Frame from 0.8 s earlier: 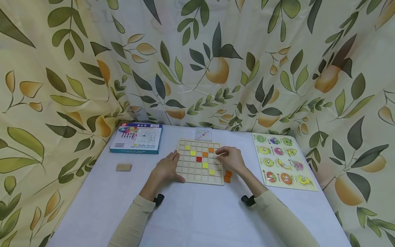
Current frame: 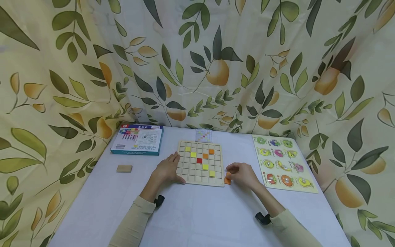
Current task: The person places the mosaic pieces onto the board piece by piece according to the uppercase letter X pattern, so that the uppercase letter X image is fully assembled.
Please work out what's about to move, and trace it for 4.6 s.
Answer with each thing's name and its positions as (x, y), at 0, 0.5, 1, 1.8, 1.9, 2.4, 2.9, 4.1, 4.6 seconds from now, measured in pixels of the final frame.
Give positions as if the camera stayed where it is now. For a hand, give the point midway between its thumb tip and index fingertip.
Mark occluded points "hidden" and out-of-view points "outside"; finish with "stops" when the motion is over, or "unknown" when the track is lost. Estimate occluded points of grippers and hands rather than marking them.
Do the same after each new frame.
orange square mosaic tile: (228, 175) (230, 177) (227, 171) (205, 167) (202, 166) (194, 164) stops
thin pale pick-up stick: (230, 171) (234, 172) (232, 166) (208, 162) (205, 161) (198, 159) (195, 161) (214, 163) (227, 172)
right hand: (233, 172) (236, 175) (232, 167) (211, 162) (209, 162) (202, 160) (198, 163) (217, 163) (230, 171)

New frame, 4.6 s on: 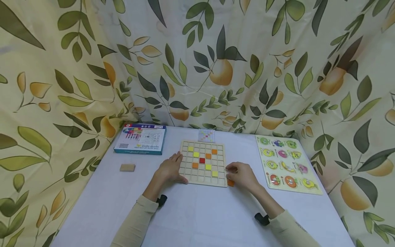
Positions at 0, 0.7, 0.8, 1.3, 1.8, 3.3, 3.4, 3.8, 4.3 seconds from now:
orange square mosaic tile: (230, 183) (230, 183) (230, 183) (231, 180) (220, 170) (188, 170) stops
thin pale pick-up stick: (230, 172) (234, 178) (234, 178) (237, 175) (226, 165) (191, 166) (192, 166) (193, 165) (198, 166)
right hand: (233, 172) (238, 180) (238, 181) (239, 175) (228, 167) (196, 167) (196, 167) (198, 166) (204, 166)

